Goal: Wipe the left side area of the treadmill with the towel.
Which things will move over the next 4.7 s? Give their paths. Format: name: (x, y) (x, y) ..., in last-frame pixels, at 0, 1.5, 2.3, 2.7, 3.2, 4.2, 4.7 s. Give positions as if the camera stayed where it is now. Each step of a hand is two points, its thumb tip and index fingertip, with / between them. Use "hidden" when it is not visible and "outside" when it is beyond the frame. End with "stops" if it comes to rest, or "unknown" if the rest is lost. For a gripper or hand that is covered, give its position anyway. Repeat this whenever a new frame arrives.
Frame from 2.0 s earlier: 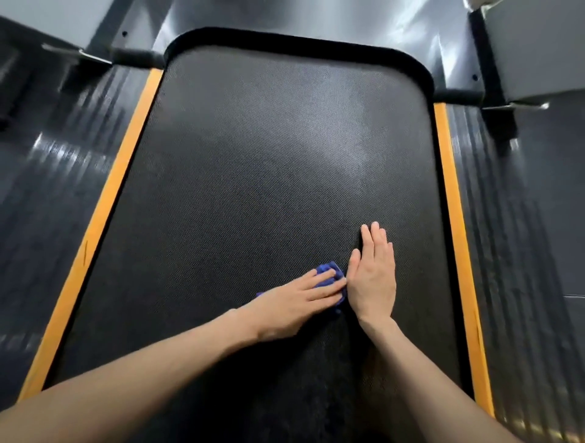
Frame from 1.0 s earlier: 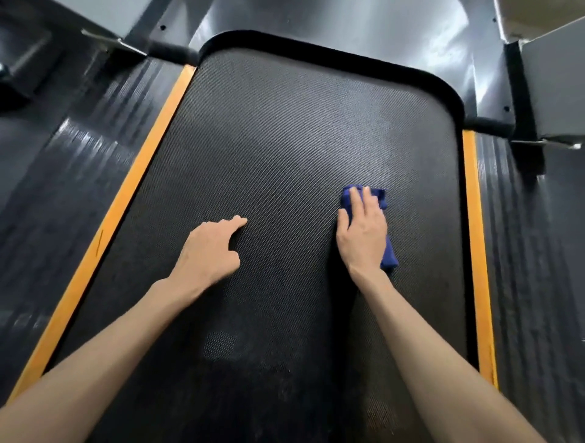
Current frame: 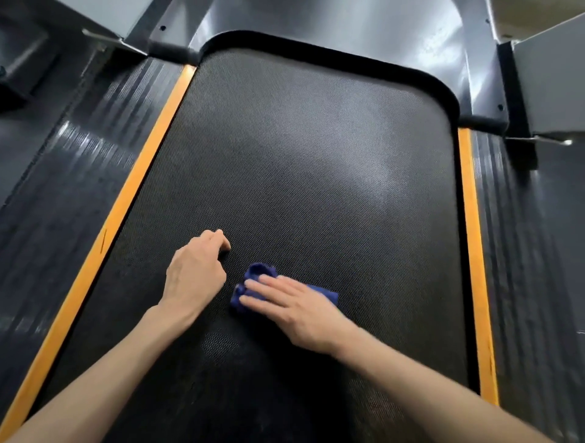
blue towel: (269, 290) (391, 255) (439, 211) (427, 307) (428, 229) (284, 343) (301, 301)
left hand: (207, 260)/(224, 247) (276, 283)/(290, 257) (276, 291)/(288, 258) (276, 294)/(288, 257) (267, 274)/(290, 247) (224, 295)/(244, 264) (225, 293)/(244, 266)
right hand: (274, 312)/(249, 293) (398, 262)/(375, 250) (436, 221)/(432, 197) (413, 323)/(411, 287) (422, 234)/(419, 211) (278, 374)/(256, 342) (290, 325)/(284, 289)

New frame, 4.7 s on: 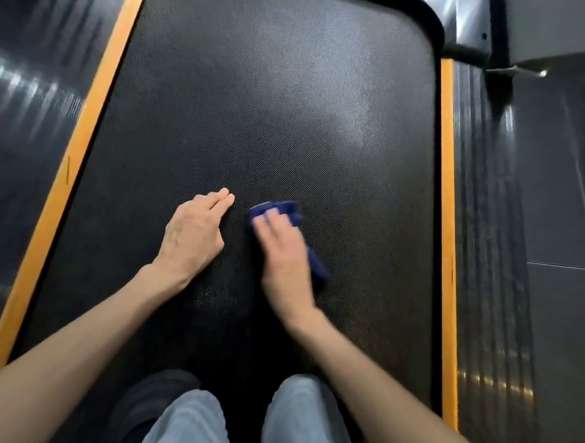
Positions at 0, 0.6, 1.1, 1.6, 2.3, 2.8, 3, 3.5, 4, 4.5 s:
blue towel: (283, 230) (356, 229) (334, 186) (217, 206) (167, 230) (163, 133) (166, 200) (129, 152) (115, 238) (128, 258)
left hand: (207, 224)/(225, 199) (199, 221)/(225, 194) (139, 241)/(161, 210) (68, 266)/(90, 225) (208, 244)/(179, 218) (171, 146)/(178, 124) (173, 216)/(170, 180) (134, 164)/(128, 122) (112, 251)/(114, 215) (121, 277)/(125, 241)
right hand: (273, 252)/(267, 220) (340, 249)/(343, 214) (324, 203)/(322, 169) (229, 230)/(199, 204) (250, 197)/(236, 171) stops

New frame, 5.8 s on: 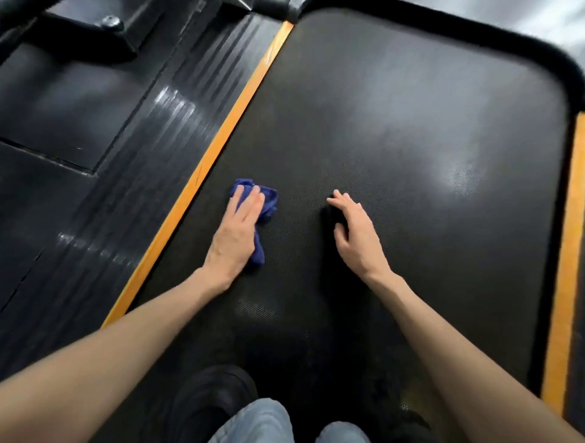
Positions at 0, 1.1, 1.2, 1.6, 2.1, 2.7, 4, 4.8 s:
blue towel: (253, 210) (403, 275) (415, 285) (432, 229) (470, 270) (505, 356) (467, 415) outside
left hand: (242, 222)/(253, 191) (395, 297)/(405, 278) (400, 305)/(419, 294) (435, 240)/(447, 217) (454, 279)/(470, 267) (484, 353)/(503, 353) (442, 420)/(473, 425) outside
right hand: (341, 225)/(329, 200) (491, 339)/(485, 295) (490, 343)/(489, 296) (541, 319)/(522, 289) (537, 381)/(529, 337) (562, 384)/(577, 344) (564, 383)/(579, 347) (557, 382)/(578, 347)

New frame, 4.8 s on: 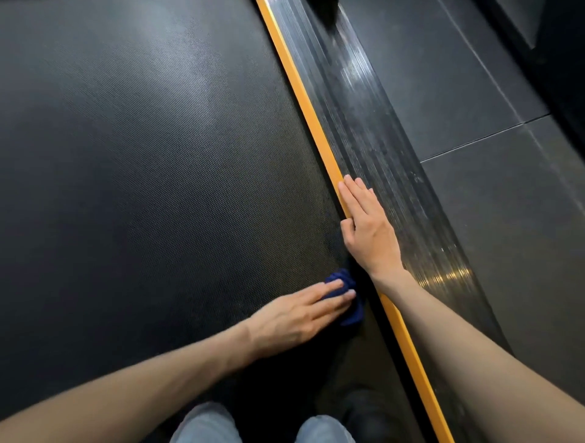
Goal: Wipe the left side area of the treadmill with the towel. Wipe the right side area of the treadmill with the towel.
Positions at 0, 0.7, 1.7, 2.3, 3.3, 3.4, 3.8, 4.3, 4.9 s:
blue towel: (335, 301) (332, 297) (212, 180) (174, 191) outside (85, 387) outside outside outside
left hand: (318, 315)/(337, 298) (318, 314)/(336, 294) (93, 258)/(109, 225) (13, 422)/(8, 348) outside outside outside outside outside
right hand: (348, 215)/(344, 181) (349, 215)/(344, 182) (192, 210)/(201, 173) (148, 208)/(151, 183) outside (107, 389)/(52, 392) outside outside outside

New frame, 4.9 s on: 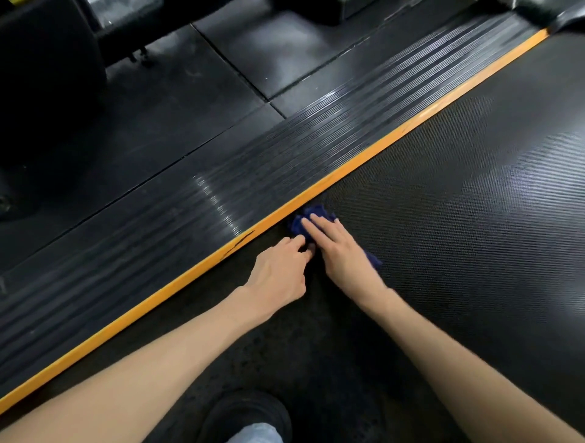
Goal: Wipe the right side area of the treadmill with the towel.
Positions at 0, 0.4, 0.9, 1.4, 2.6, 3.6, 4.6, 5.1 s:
blue towel: (324, 232) (380, 204) (423, 185) (412, 177) (528, 300) (492, 268) (486, 243) outside
left hand: (305, 265)/(318, 233) (288, 264)/(311, 240) (287, 270)/(301, 246) (284, 269)/(300, 244) (315, 282)/(342, 265) (371, 262)/(390, 250) (368, 265)/(388, 255) (368, 265)/(383, 258)
right hand: (326, 250)/(308, 218) (375, 212)/(375, 179) (427, 193)/(427, 165) (414, 181)/(411, 157) (516, 311)/(540, 286) (492, 279)/(500, 250) (482, 260)/(491, 228) outside

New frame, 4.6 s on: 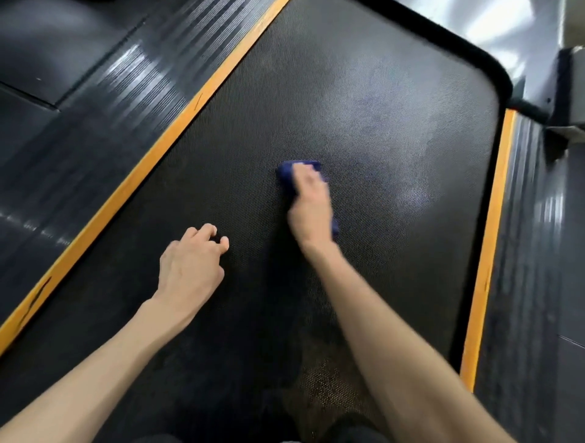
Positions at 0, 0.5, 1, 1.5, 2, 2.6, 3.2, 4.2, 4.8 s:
blue towel: (304, 186) (413, 260) (415, 284) (316, 286) (277, 313) (313, 323) (326, 321) (429, 279) (414, 352)
left hand: (207, 253)/(227, 233) (207, 253)/(224, 238) (203, 259)/(224, 234) (200, 257)/(225, 234) (205, 263)/(223, 235) (216, 280)/(241, 249) (251, 293)/(266, 281) (289, 279)/(313, 258) (302, 269)/(324, 247)
right hand: (306, 202)/(305, 173) (406, 272)/(415, 245) (414, 300)/(417, 269) (326, 302)/(309, 275) (254, 324)/(254, 312) (291, 331)/(295, 325) (312, 326)/(311, 320) (420, 280)/(427, 259) (406, 356)/(416, 324)

